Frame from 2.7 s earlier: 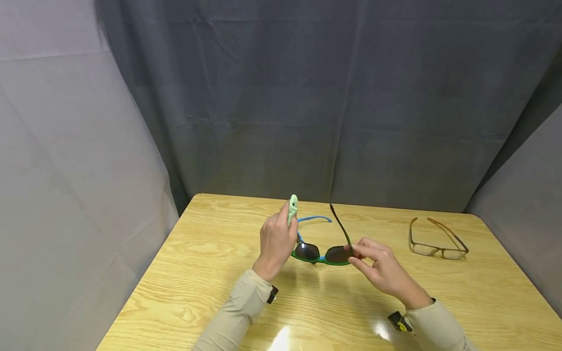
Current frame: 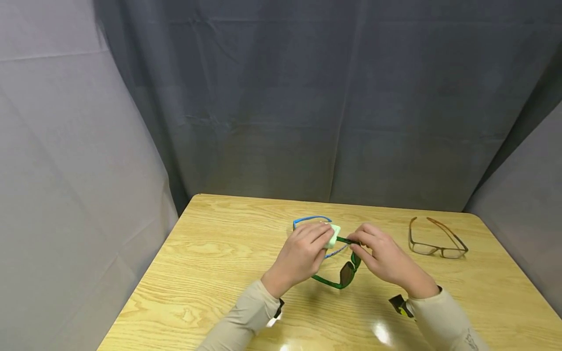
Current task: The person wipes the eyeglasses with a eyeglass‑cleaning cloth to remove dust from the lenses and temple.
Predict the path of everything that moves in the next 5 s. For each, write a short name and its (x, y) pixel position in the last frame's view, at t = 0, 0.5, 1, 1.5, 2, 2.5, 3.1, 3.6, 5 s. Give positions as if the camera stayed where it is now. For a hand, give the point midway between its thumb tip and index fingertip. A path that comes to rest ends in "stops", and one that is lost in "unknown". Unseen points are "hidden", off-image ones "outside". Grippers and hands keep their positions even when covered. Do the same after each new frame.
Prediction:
light green cleaning cloth: (333, 235) (336, 237) (336, 239) (338, 242) (336, 243) (336, 241) (332, 240) (329, 239) (317, 233)
left hand: (336, 236) (342, 240) (345, 241) (346, 243) (342, 240) (339, 237) (336, 236) (334, 236) (325, 232)

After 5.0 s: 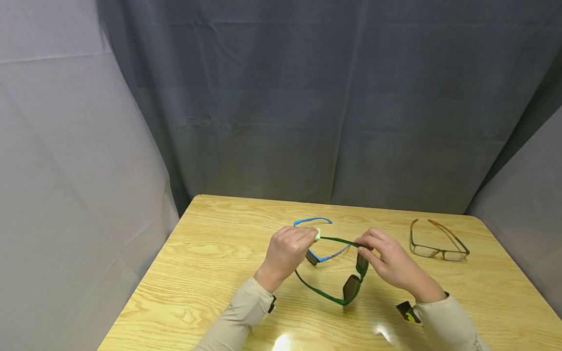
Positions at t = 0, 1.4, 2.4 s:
green-framed sunglasses: (358, 276) (363, 277) (380, 275)
light green cleaning cloth: (317, 234) (310, 234) (290, 240)
left hand: (325, 233) (317, 233) (301, 230)
right hand: (362, 246) (368, 245) (390, 242)

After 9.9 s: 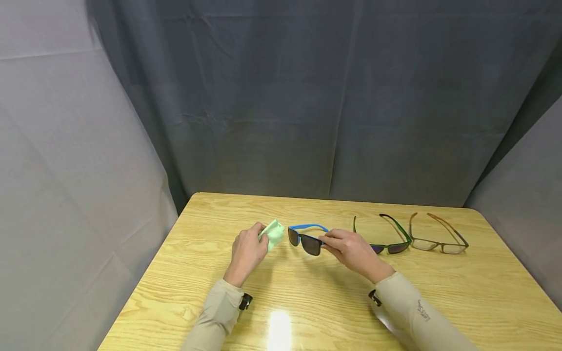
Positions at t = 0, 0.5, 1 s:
blue-framed sunglasses: (300, 238) (310, 232) hidden
right hand: (328, 242) (344, 236) unknown

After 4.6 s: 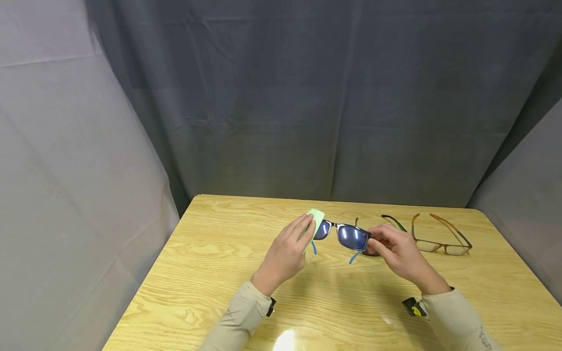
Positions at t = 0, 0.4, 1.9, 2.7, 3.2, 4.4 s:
blue-framed sunglasses: (335, 229) (335, 230) (335, 235) (335, 236) (336, 239) (329, 240)
light green cleaning cloth: (315, 219) (319, 219) (333, 228) (335, 230) (339, 235) (347, 239)
left hand: (315, 231) (319, 232) (331, 240) (334, 243) (340, 245) (349, 250)

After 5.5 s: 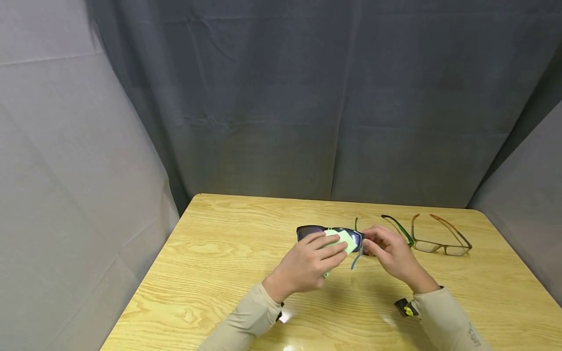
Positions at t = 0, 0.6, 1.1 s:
light green cleaning cloth: (342, 241) (307, 225) hidden
left hand: (344, 254) (308, 228) unknown

